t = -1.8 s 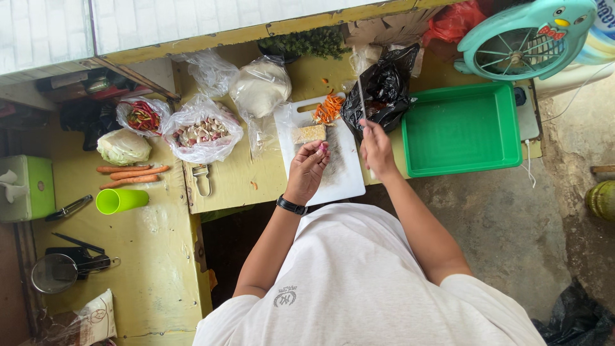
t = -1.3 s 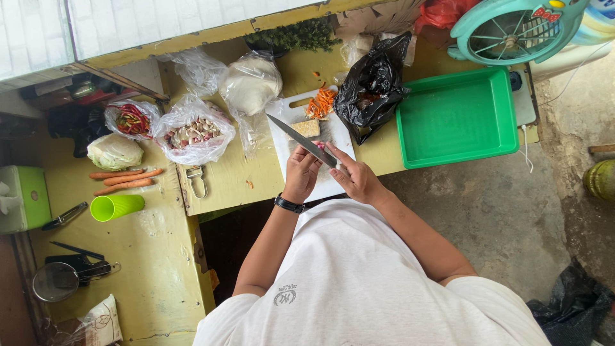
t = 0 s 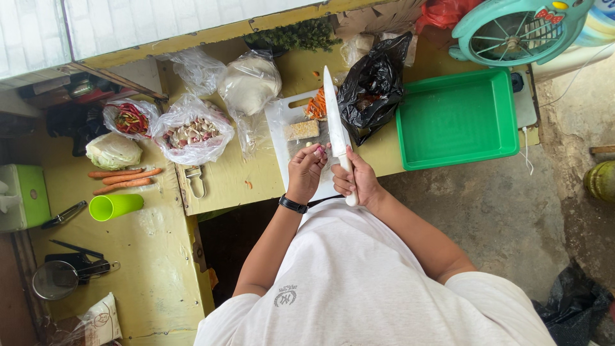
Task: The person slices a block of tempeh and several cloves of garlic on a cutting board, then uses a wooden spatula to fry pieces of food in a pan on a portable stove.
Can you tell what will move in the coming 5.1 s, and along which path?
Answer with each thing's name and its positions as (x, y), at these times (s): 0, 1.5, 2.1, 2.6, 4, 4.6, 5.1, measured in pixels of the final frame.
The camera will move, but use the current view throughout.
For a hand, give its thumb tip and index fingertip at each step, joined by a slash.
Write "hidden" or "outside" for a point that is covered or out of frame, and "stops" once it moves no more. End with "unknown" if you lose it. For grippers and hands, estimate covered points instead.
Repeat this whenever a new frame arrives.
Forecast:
large white-handled kitchen knife: (337, 136) (336, 119) (287, 142) (288, 142) (296, 163) (257, 162) (302, 165)
small purple shallot: (320, 151) (288, 160) stops
small purple shallot: hidden hidden hidden hidden (194, 146) (270, 160) (311, 163)
left hand: (315, 151)/(318, 145) (195, 162)/(189, 160) (200, 142)/(195, 137) (189, 141)/(185, 137) (183, 138)/(184, 138) (267, 164)/(272, 154) (310, 171)/(315, 161)
right hand: (351, 147)/(331, 151) (342, 130)/(333, 130) (288, 155)/(284, 150) (288, 153)/(284, 151) (295, 174)/(291, 169) (273, 187)/(277, 159) (317, 193)/(320, 163)

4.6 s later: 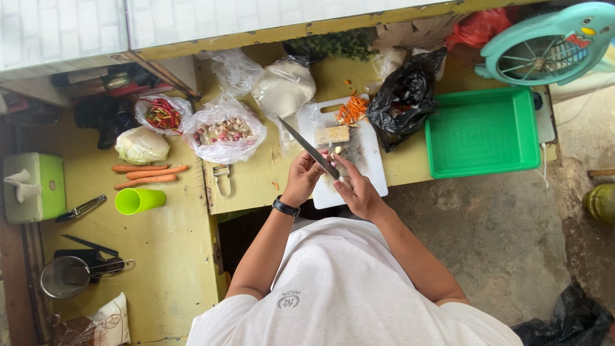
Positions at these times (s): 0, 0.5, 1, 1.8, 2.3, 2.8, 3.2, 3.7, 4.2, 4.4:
large white-handled kitchen knife: (318, 158) (364, 162) (366, 151) (382, 154) (420, 120) (377, 137) (368, 148) (378, 149) (363, 148) (362, 147)
small purple shallot: (324, 157) (367, 162) (369, 161) (371, 153) (383, 145) (376, 142) (367, 145) (366, 151) stops
left hand: (322, 161)/(325, 151) (366, 170)/(370, 160) (367, 166)/(367, 164) (364, 151)/(366, 148) (376, 146)/(380, 144) (368, 147)/(369, 141) (360, 151)/(362, 143) (359, 153)/(361, 147) (359, 158)/(360, 150) (363, 160)/(364, 154)
right hand: (335, 183)/(336, 155) (380, 190)/(380, 162) (375, 183)/(380, 160) (390, 162)/(379, 154) (430, 120)/(410, 120) (399, 159)/(390, 136) (385, 172)/(384, 140) (387, 165)/(376, 143) (381, 176)/(377, 148) (381, 173)/(376, 149)

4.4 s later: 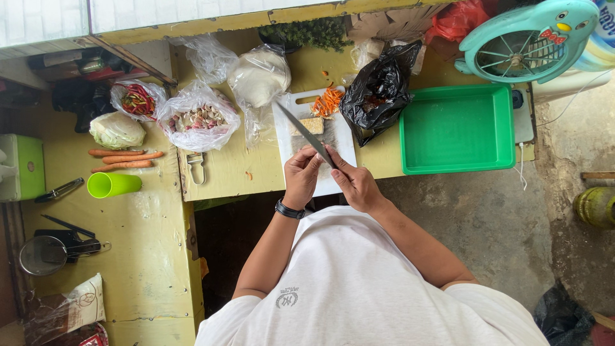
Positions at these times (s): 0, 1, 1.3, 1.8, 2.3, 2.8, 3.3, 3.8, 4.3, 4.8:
large white-handled kitchen knife: (315, 143) (331, 136) (328, 136) (320, 145) (327, 139) (336, 138) (319, 144) (329, 142) (322, 141) (336, 137)
right hand: (333, 170)/(329, 145) (346, 163)/(332, 145) (344, 164)/(332, 145) (335, 170)/(339, 137) (343, 164)/(334, 143) (347, 159)/(332, 145) (335, 169)/(339, 137) (342, 162)/(334, 142) (339, 169)/(338, 140) (349, 161)/(335, 144)

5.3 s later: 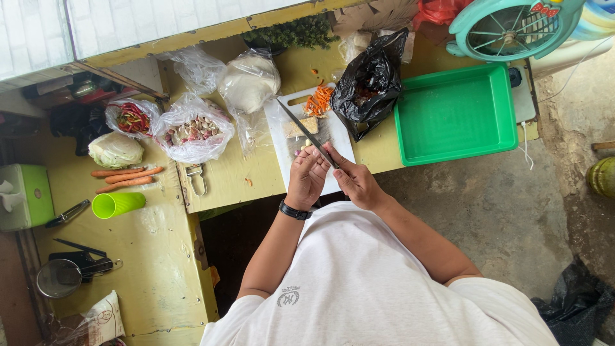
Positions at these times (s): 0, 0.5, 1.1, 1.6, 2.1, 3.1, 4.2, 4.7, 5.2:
large white-handled kitchen knife: (316, 143) (326, 139) (312, 147) (325, 139) (311, 148) (312, 151) (325, 141) (326, 143) (337, 146)
left hand: (314, 152)/(318, 149) (315, 151)/(320, 148) (320, 153)/(320, 146) (317, 151)/(321, 146) (319, 154)/(322, 148) (316, 153)/(320, 146) (325, 162)/(322, 151) (330, 162)/(324, 153) (331, 158)/(331, 151)
right hand: (334, 171)/(328, 144) (342, 163)/(328, 146) (331, 173)/(328, 144) (342, 166)/(329, 145) (331, 172)/(329, 144) (332, 176)/(332, 143) (348, 169)/(330, 150) (347, 172)/(333, 153) (353, 167)/(332, 159)

